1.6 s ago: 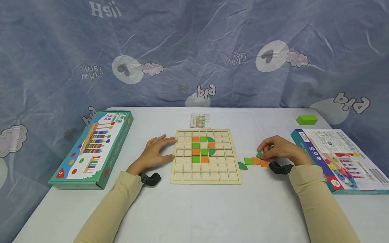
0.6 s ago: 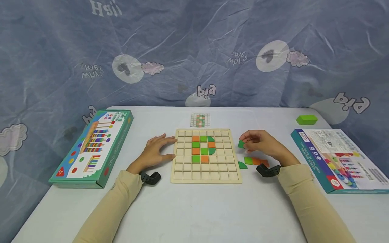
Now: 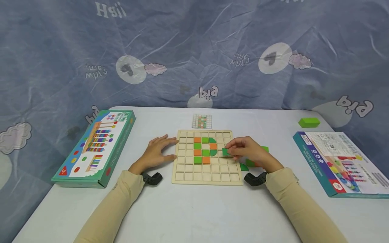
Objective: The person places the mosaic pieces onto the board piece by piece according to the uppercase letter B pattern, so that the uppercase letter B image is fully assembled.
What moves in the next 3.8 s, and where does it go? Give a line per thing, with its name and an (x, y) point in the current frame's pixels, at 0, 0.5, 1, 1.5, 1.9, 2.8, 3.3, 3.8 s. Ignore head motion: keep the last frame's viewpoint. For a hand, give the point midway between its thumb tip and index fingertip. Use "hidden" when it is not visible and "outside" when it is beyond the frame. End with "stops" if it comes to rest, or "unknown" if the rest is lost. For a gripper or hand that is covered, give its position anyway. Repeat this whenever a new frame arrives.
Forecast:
dark green quarter-circle tile: (226, 153) (216, 158) (213, 160) stops
right hand: (231, 151) (222, 157) (219, 160) (220, 161) (221, 159) (253, 138) (266, 142) (271, 150)

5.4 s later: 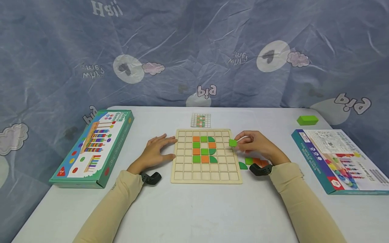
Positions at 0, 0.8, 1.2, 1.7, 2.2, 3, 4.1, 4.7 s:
light green square tile: (233, 143) (217, 159) (215, 165) stops
right hand: (240, 144) (226, 160) (223, 167) (222, 169) (225, 162) (256, 157) (263, 164) (257, 162)

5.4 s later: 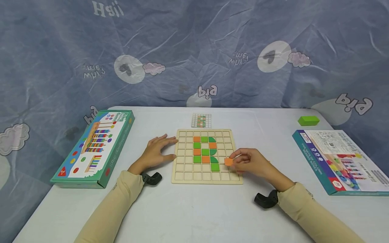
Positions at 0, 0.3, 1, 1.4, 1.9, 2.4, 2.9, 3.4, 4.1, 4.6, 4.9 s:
orange square tile: (229, 161) (219, 162) (205, 161) (201, 162) (197, 166) stops
right hand: (235, 164) (226, 164) (212, 163) (208, 165) (205, 168) (204, 169) (206, 167) (217, 162) (246, 158) (257, 159) (258, 162)

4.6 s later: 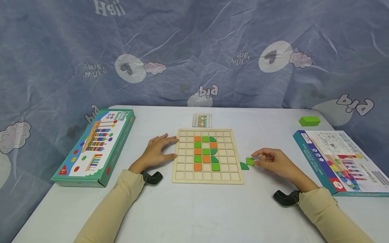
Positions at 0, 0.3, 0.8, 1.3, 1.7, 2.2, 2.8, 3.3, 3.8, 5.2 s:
light green square tile: (250, 161) (250, 161) (250, 161) (249, 159) (244, 159) (233, 161) (218, 165) (206, 168) (199, 171) (198, 175)
right hand: (258, 160) (258, 163) (258, 163) (257, 161) (251, 161) (240, 163) (226, 168) (214, 171) (206, 173) (207, 176)

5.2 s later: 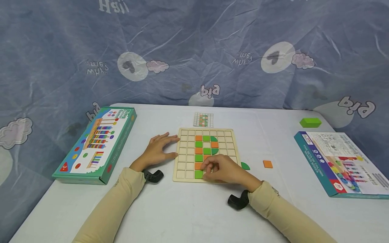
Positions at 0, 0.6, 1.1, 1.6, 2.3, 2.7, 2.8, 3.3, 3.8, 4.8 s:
orange square tile: (267, 164) (267, 164) hidden hidden (267, 164) (267, 164) (267, 164) (263, 163) (253, 164) (227, 171)
right hand: (208, 175) (225, 165) (248, 160) (265, 160) (273, 165) (275, 165) (275, 165) (272, 166) (261, 167) (236, 174)

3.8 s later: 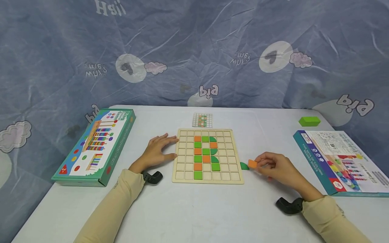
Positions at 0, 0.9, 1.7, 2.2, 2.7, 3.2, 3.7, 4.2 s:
orange square tile: (252, 164) (226, 171) (211, 174) (207, 175) stops
right hand: (260, 167) (235, 174) (220, 176) (215, 177) (218, 174) (231, 162) (246, 161) (248, 167)

